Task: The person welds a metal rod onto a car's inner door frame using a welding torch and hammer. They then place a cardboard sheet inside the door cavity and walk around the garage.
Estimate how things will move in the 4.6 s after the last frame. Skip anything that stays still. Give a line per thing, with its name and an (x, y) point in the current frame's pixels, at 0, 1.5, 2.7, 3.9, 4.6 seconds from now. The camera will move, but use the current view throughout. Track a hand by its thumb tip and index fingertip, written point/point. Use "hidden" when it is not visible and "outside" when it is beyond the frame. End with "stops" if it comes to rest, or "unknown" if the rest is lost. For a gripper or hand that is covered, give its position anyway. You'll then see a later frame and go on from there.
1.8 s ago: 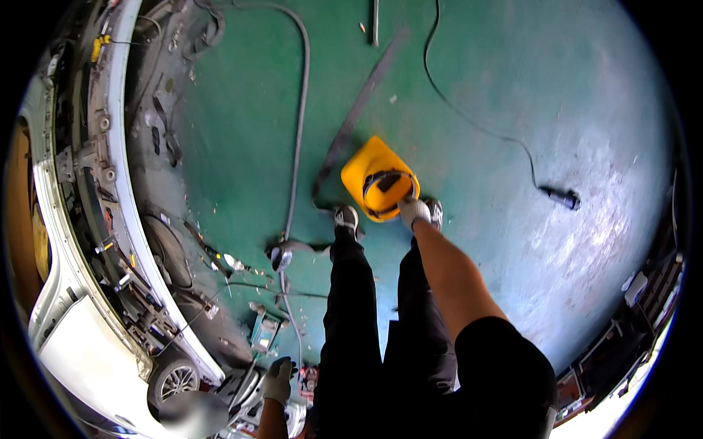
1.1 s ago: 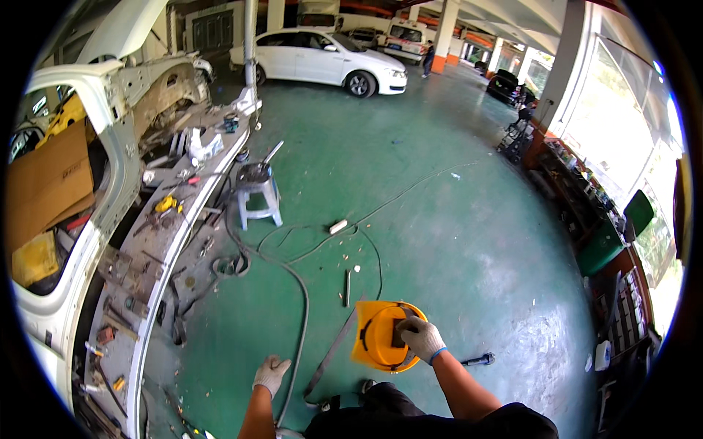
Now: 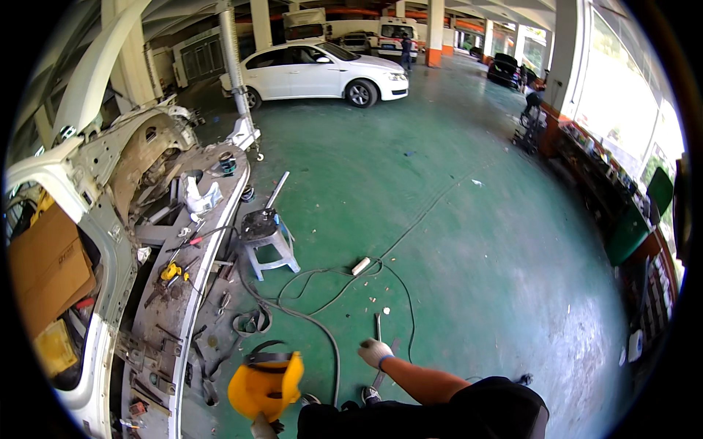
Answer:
yellow face shield: (265, 384) (178, 330) (162, 304) hidden hidden
left hand: (260, 413)/(267, 413) (188, 346)/(196, 347) (306, 435)/(314, 430) outside outside
right hand: (359, 350)/(363, 347) (286, 294)/(288, 294) (201, 308)/(202, 309) outside outside

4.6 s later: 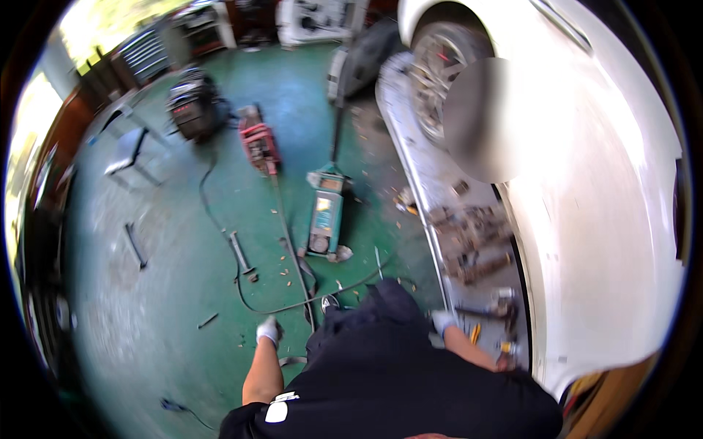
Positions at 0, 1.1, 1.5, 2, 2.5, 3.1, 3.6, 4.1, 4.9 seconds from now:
cigarette pack: hidden hidden hidden (504, 238) (476, 243) (305, 209) (237, 211) (229, 222) (189, 273)
left hand: (273, 321)/(278, 326) (289, 219)/(286, 227) (293, 235)/(288, 244) (244, 242)/(241, 251) (286, 220)/(284, 226) (237, 162)/(233, 152) (162, 184)/(162, 181) (165, 173)/(167, 178) (137, 224)/(141, 240)
right hand: (430, 318)/(431, 319) (456, 211)/(463, 217) (455, 217)/(461, 224) (475, 211)/(479, 215) (452, 207)/(455, 209) (259, 152)/(249, 150) (164, 173)/(162, 171) (168, 176)/(172, 178) (143, 141)/(143, 143)

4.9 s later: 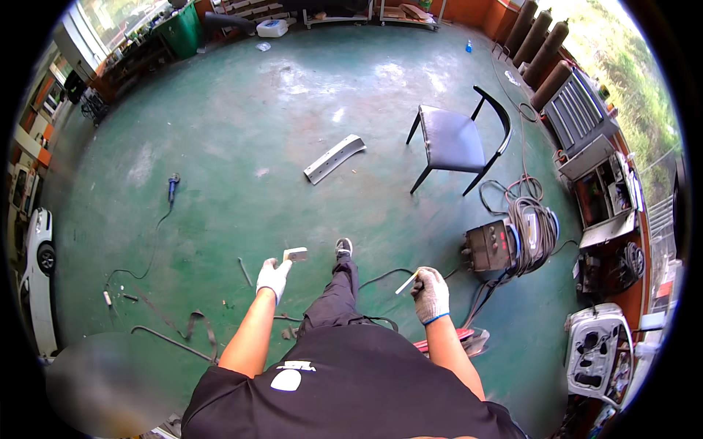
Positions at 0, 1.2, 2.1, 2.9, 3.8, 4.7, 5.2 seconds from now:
cigarette: (408, 282) (425, 120) (466, 167) stops
black chair: (453, 139) (456, 137) (508, 162) hidden hidden hidden hidden
left hand: (296, 262)/(282, 260) (353, 75)/(343, 73) (419, 184)/(412, 184) (441, 230)/(436, 231) (472, 211)/(471, 213) (479, 230)/(477, 221) (474, 221)/(475, 215)
right hand: (422, 272)/(421, 269) (399, 123)/(402, 126) (426, 164)/(426, 167) (444, 157)/(441, 170) (398, 125)/(398, 128) (416, 117)/(417, 116) (419, 124)/(409, 124)

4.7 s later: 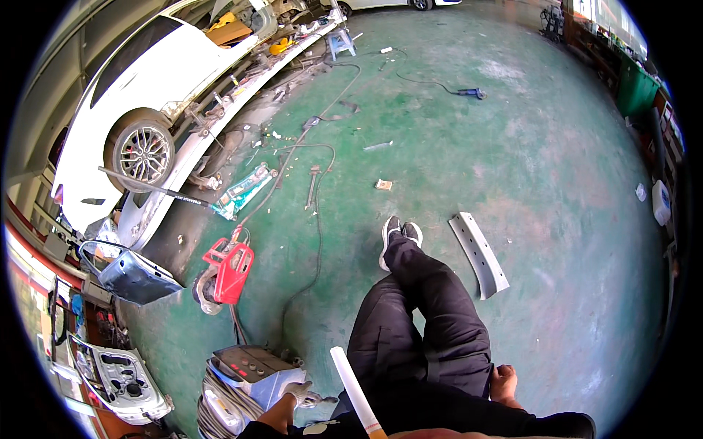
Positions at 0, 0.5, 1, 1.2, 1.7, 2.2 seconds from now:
left hand: (301, 383)/(314, 393) (312, 384)/(323, 395) (308, 385)/(319, 396) (307, 386)/(315, 399) (310, 392)/(313, 407) (315, 390)/(312, 401)
right hand: (493, 370)/(495, 374) (479, 370)/(487, 355) (480, 353)/(479, 346) stops

